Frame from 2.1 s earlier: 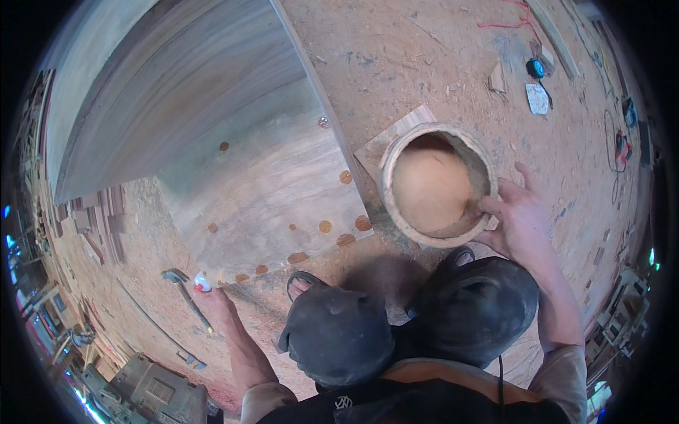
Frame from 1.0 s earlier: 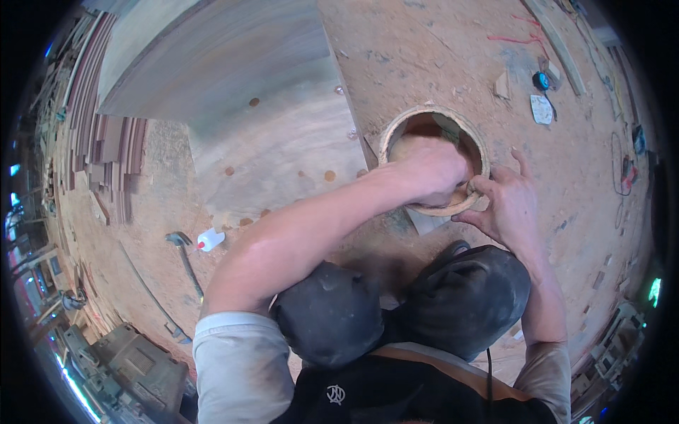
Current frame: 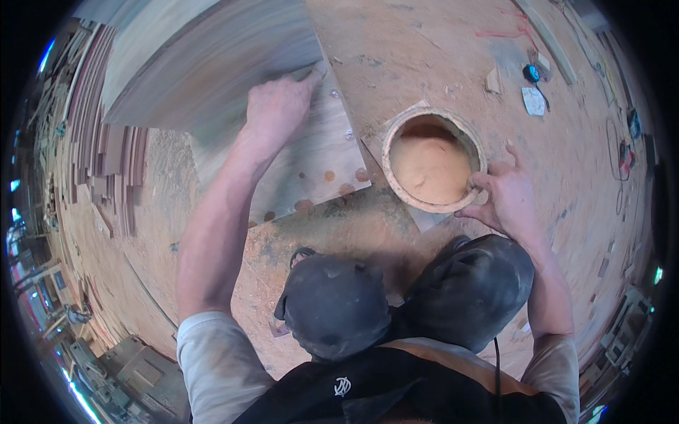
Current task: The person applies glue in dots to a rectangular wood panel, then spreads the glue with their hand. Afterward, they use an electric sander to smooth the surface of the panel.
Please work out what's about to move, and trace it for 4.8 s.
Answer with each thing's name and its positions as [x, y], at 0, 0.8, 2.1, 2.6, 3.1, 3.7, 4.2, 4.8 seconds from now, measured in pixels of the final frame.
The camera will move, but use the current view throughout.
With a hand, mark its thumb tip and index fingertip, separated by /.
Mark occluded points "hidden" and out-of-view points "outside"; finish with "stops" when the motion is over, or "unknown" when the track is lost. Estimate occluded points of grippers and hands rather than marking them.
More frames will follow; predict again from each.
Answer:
white glue bottle with red nozzle: hidden [215, 244] [272, 97] [207, 148] [210, 237] stops
black bucket of sawdust: [433, 160] [440, 162] [436, 160] [439, 161] [439, 162] [446, 156] [459, 150] [454, 162]
left hand: [285, 106]/[312, 77] [224, 240]/[207, 242] [263, 115]/[264, 78] [223, 153]/[197, 137] [234, 243]/[217, 245] [444, 174]/[445, 169] [435, 182]/[440, 173] [228, 195]/[223, 189]
right hand: [464, 217]/[474, 189] [469, 218]/[482, 189] [464, 216]/[476, 190] [468, 217]/[479, 187] [469, 212]/[483, 182] [472, 210]/[485, 179] [482, 205]/[494, 173] [478, 212]/[497, 185]

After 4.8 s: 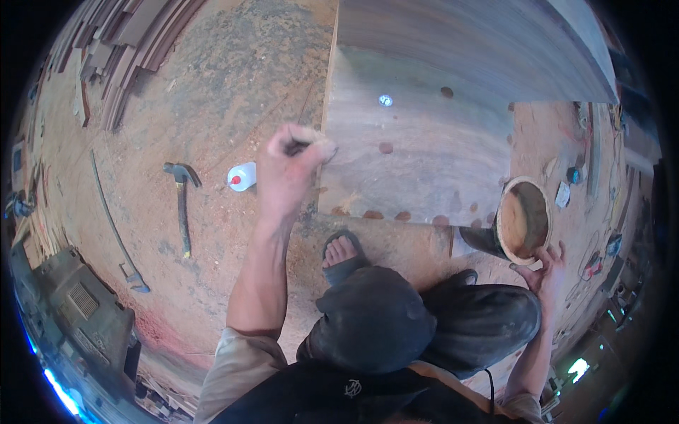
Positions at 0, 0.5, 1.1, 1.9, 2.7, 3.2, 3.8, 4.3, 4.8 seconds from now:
white glue bottle with red nozzle: [243, 177] [243, 177] [243, 177] [243, 177] [243, 177] [243, 177] [243, 177] [248, 156] [243, 150]
left hand: [330, 150]/[320, 137] [347, 125]/[323, 107] [517, 226]/[518, 222] [329, 104]/[325, 105] [348, 62]/[335, 54] [349, 65]/[329, 51] [270, 227]/[251, 212] [264, 166]/[241, 148] [232, 161]/[243, 126]

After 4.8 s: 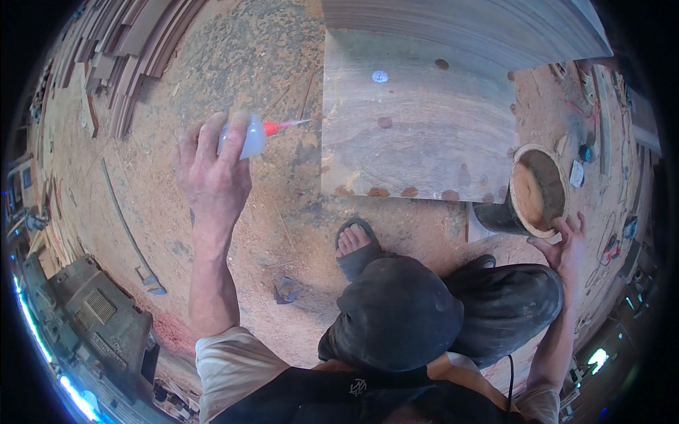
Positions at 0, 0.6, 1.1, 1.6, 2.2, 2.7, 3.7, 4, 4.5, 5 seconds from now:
white glue bottle with red nozzle: [245, 137] [245, 134] [250, 97] [250, 81] [256, 55] [298, 59] hidden hidden hidden hidden
black bucket of sawdust: [528, 193] [529, 193] [529, 193] [528, 192] [527, 192] [525, 191] [607, 180] [617, 162] hidden hidden
left hand: [236, 149]/[243, 112] [233, 146]/[241, 109] [235, 115]/[248, 76] [235, 103]/[246, 61] [235, 75]/[252, 35] [296, 90]/[281, 45] [482, 304]/[514, 272] [409, 85]/outside [326, 176]/[295, 138] outside
right hand: [531, 241]/[554, 226] [530, 241]/[554, 225] [530, 241]/[552, 225] [529, 242]/[553, 223] [528, 242]/[552, 224] [526, 242]/[548, 222] [605, 207]/[613, 210] [626, 195]/[629, 197] [625, 202]/[631, 186] [568, 360]/[572, 325]

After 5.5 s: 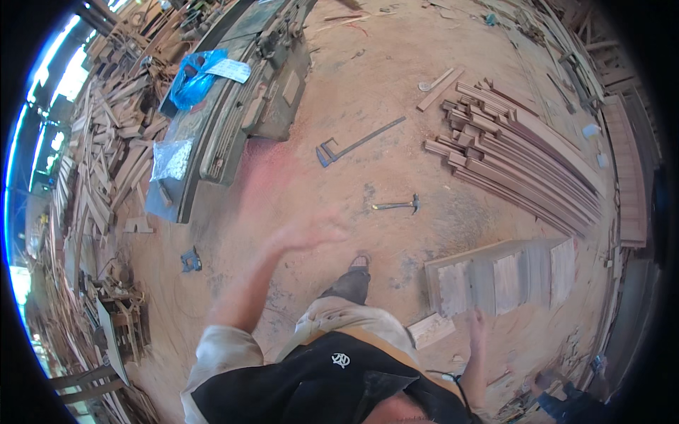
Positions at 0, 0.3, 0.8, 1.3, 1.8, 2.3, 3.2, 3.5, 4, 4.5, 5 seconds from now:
left hand: [341, 241]/[346, 230] [309, 321]/[375, 317] [376, 148]/[387, 160] [325, 165]/[325, 163] [381, 264]/[381, 259] [419, 367]/[418, 359] outside outside outside outside outside
right hand: [471, 312]/[474, 306] [448, 287]/[449, 281] [456, 254]/[464, 252] [279, 392]/[389, 253] outside outside outside outside outside outside outside

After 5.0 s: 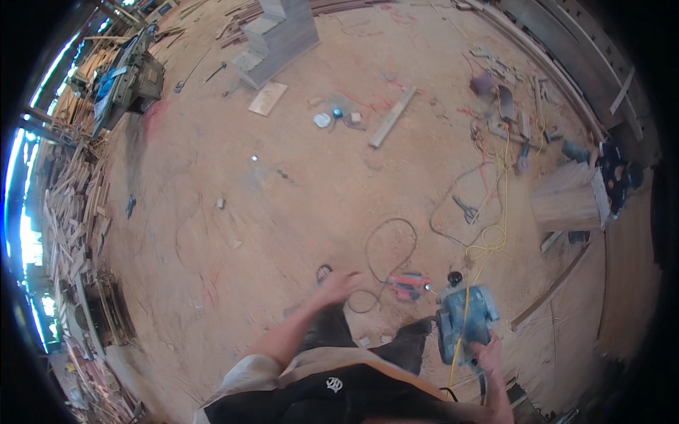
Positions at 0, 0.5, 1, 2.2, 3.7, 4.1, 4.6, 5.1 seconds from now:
blue electric belt sander: [466, 320] [314, 148] [282, 43] outside outside outside outside outside
yellow power cord: [457, 353] [372, 206] [342, 127] [357, 63] [373, 46] [389, 13] [369, 50] [394, 20]
left hand: [362, 278]/[358, 276] [299, 115]/[295, 124] [267, 45]/[268, 53] outside outside outside outside outside
right hand: [473, 345]/[475, 334] [347, 176]/[358, 158] [303, 46]/[307, 42] [323, 5]/[333, 6] outside outside outside outside/[329, 2]

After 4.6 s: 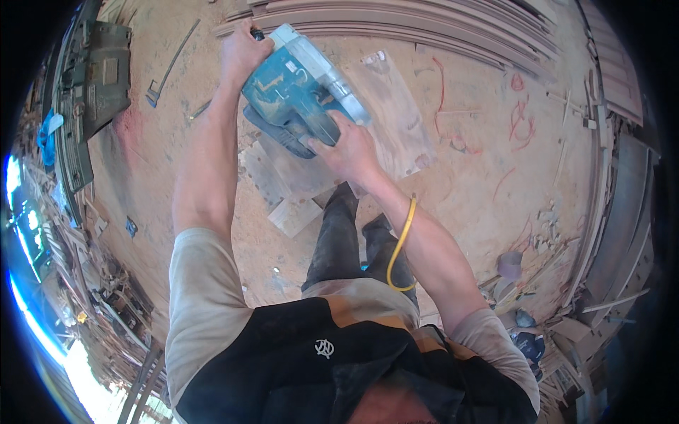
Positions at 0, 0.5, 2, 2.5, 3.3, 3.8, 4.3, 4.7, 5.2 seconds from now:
blue electric belt sander: [297, 93] [363, 206] [295, 107] [362, 48] [334, 55] [372, 75] [398, 158] [340, 169] [405, 147]
yellow power cord: [401, 243] [440, 282] [386, 250] [425, 220] [405, 220] [431, 247] [436, 300] [400, 297] [435, 292]
left hand: [268, 38]/[257, 30] [329, 160]/[320, 151] [264, 52]/[255, 44] outside outside [354, 14]/[346, 3] [384, 90]/[375, 75] [310, 102]/[300, 92] [392, 73]/[383, 59]
right hand: [310, 141]/[324, 114] [375, 259]/[382, 239] [302, 163]/[316, 138] [369, 88]/[380, 69] [341, 95]/[356, 74] [377, 127]/[391, 105] [398, 213]/[410, 188] [347, 224]/[355, 198] [406, 196]/[419, 176]

